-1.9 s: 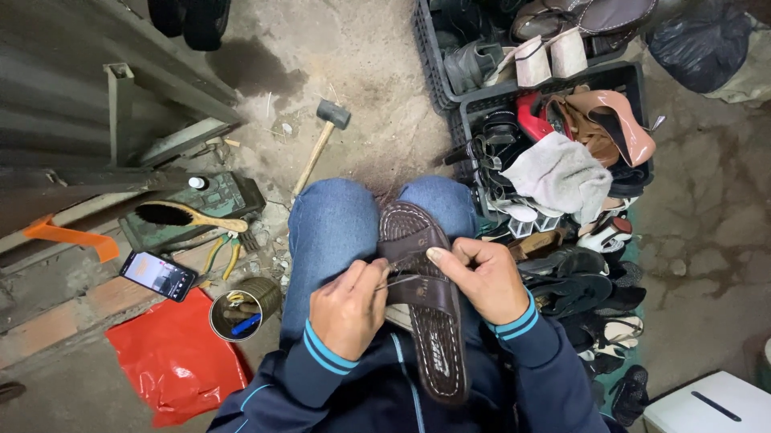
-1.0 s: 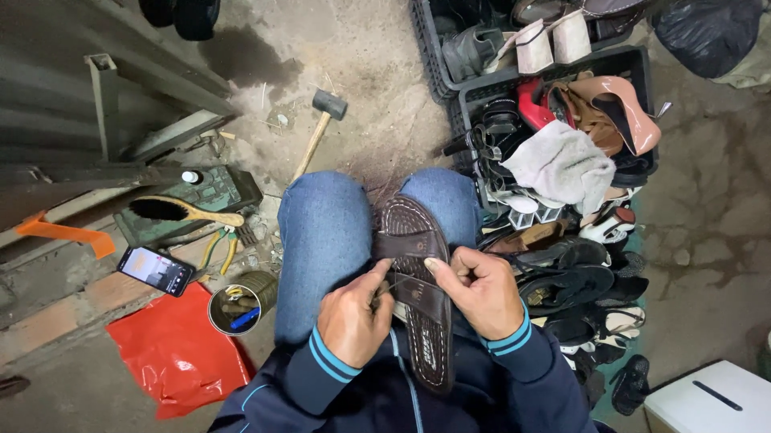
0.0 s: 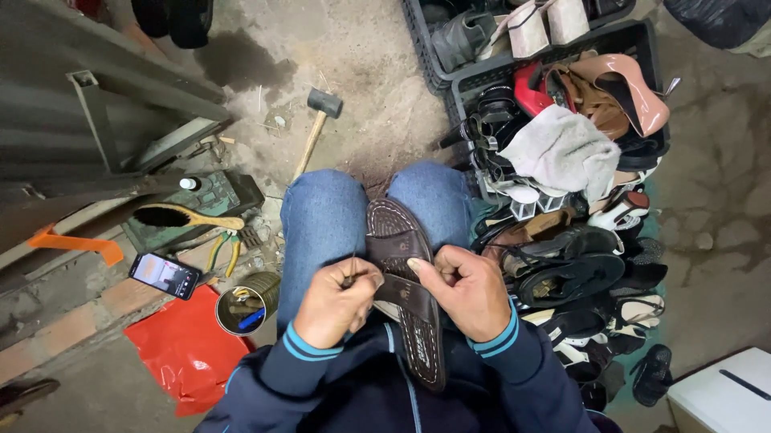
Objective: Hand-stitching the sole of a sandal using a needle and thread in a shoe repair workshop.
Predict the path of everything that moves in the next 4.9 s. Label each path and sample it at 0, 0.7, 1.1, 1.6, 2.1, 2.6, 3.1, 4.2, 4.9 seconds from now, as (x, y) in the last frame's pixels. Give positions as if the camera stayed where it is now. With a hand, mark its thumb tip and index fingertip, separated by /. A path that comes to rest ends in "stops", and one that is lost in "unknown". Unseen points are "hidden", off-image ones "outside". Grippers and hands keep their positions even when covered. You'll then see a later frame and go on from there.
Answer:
dark brown sandal: (410, 289) (407, 292) (407, 291) (410, 293) (420, 299) (427, 288) (458, 269) (461, 264) (412, 267)
stitching awl: (349, 278) (344, 285) (357, 295) (376, 296) (385, 298) (381, 286) (344, 281) (369, 266) (375, 240)
left hand: (377, 280)/(383, 281) (368, 289)/(367, 299) (373, 303)/(378, 308) (389, 307)/(391, 312) (400, 303)/(401, 311) (400, 285)/(406, 290) (351, 299)/(352, 272) (379, 279)/(380, 243) (361, 250)/(378, 231)
right hand: (418, 261)/(442, 282) (556, 313)/(543, 320) (476, 304)/(471, 307) (446, 325)/(433, 319) (423, 385)/(440, 344) (436, 353)/(455, 299) (485, 310)/(482, 300) (492, 294)/(477, 286) (421, 295)/(429, 249)

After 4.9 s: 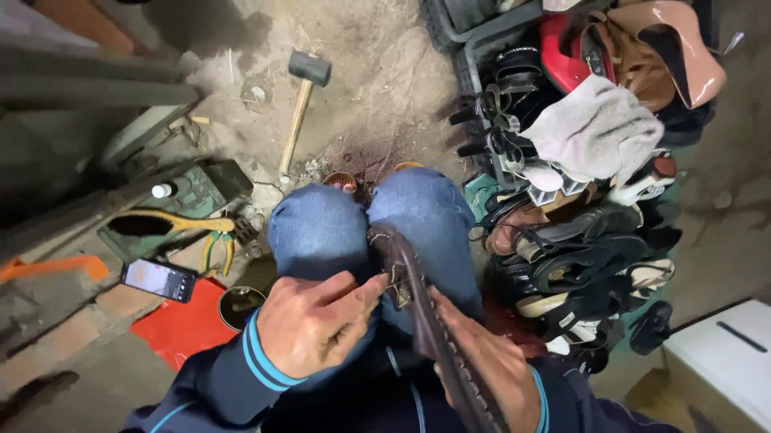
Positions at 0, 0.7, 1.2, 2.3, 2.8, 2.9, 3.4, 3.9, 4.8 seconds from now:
dark brown sandal: (428, 325) (388, 327) (394, 354) (407, 356) (412, 350) (409, 347) (397, 340) (407, 343) (410, 362)
stitching awl: (381, 289) (361, 307) (376, 310) (399, 305) (397, 300) (390, 303) (354, 315) (300, 340) (308, 349)
left hand: (366, 304)/(383, 276) (374, 299)/(373, 293) (382, 314)/(369, 316) (394, 315)/(376, 320) (401, 310)/(381, 315) (402, 314)/(380, 312) (381, 313)/(336, 326) (320, 343)/(286, 358) (343, 334)/(314, 354)
right hand: (440, 358)/(447, 304) (436, 387)/(425, 330) (525, 269)/(526, 254) (451, 313)/(440, 295) (463, 304)/(456, 260) (464, 305)/(457, 263) (441, 308)/(440, 273) (439, 323)/(420, 309) (379, 316)/(382, 314)

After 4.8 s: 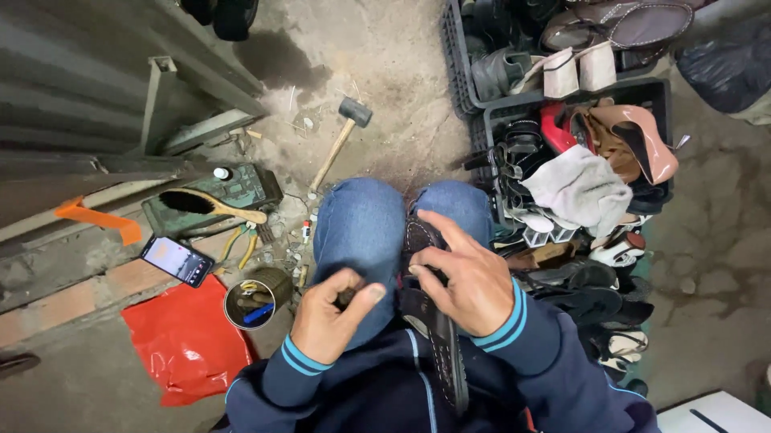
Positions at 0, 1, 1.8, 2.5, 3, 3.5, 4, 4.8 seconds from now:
dark brown sandal: (434, 310) (459, 295) (464, 285) (468, 287) (436, 308) (436, 307) (441, 309) (468, 305)
stitching awl: (346, 296) (391, 285) (391, 260) (407, 280) (391, 300) (392, 303) (399, 303) (431, 287)
left hand: (378, 287)/(349, 303) (419, 287)/(416, 296) (411, 254)/(397, 258) (417, 271)/(413, 273) (419, 304)/(416, 312) (421, 306)/(416, 314) (427, 307)/(422, 318) (459, 287)/(458, 295)
right hand: (415, 267)/(415, 270) (495, 356)/(495, 307) (512, 331)/(503, 299) (516, 340)/(514, 306) (516, 319)/(486, 301) (586, 308)/(572, 326) (467, 432)/(487, 311) (474, 394)/(498, 348)

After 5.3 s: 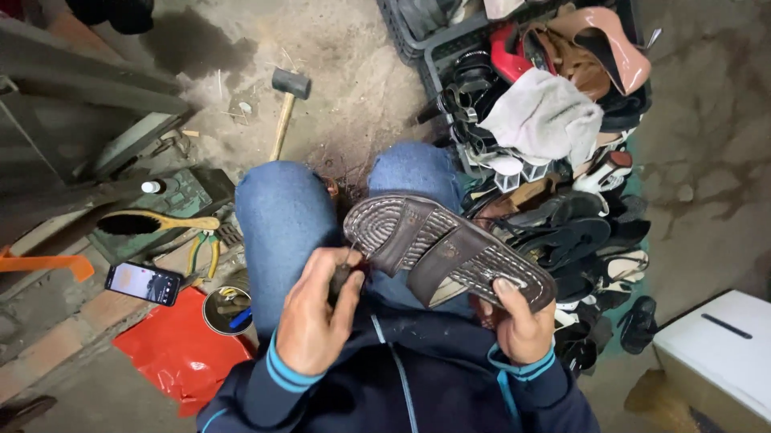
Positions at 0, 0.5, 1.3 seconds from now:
stitching awl: (342, 272) (391, 269) (398, 265)
left hand: (361, 277)/(359, 259) (403, 285)/(409, 247) (403, 280)/(414, 245)

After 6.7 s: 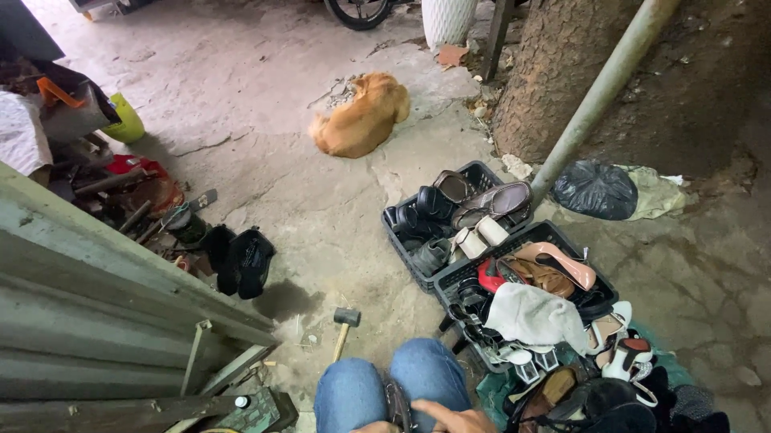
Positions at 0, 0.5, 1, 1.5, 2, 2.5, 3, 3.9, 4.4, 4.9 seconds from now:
dark brown sandal: (399, 407) (399, 407) (399, 407) (399, 407) (399, 407) outside (421, 410) (439, 404) stops
right hand: (432, 431)/(411, 402) (414, 417)/(394, 390) outside/(398, 415) outside (413, 421)/(417, 429) outside outside/(470, 425) outside/(483, 414) outside/(481, 420) outside/(482, 428)

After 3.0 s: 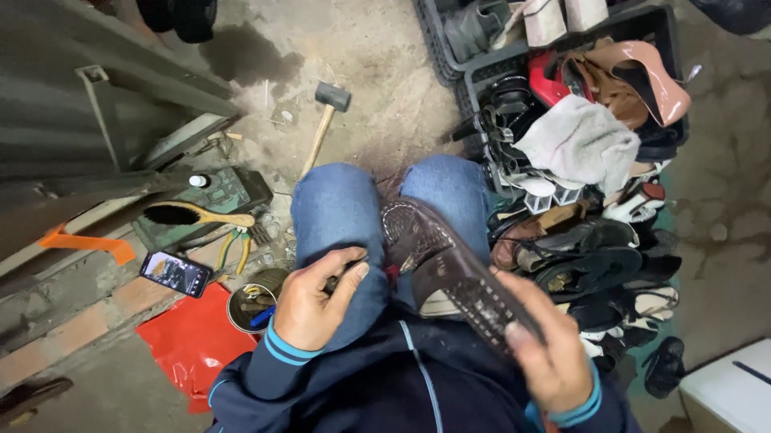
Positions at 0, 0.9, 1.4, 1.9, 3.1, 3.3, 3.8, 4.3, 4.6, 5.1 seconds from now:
dark brown sandal: (455, 274) (474, 261) (474, 261) (473, 266) (445, 281) (438, 285) (433, 285) (423, 287) stops
stitching awl: (337, 279) (426, 278) (408, 288) (416, 293) (385, 282) (374, 287) (375, 301) (373, 304) (378, 303) (386, 303)
left hand: (363, 270)/(364, 256) (420, 261)/(427, 256) (419, 280)/(392, 305) (410, 283)/(408, 271) (404, 274)/(404, 266) (404, 277)/(407, 271) (404, 287)/(409, 279) (404, 289)/(406, 284) (408, 292)/(408, 292) (409, 289)/(412, 290)
right hand: (508, 326)/(494, 276) (525, 296)/(507, 261) (520, 296)/(503, 267) (517, 303)/(502, 275) (477, 345)/(498, 359) (467, 388)/(481, 356) (563, 274)/(573, 262) (473, 301)/(481, 312) (476, 394)/(470, 293) (447, 377)/(486, 375)

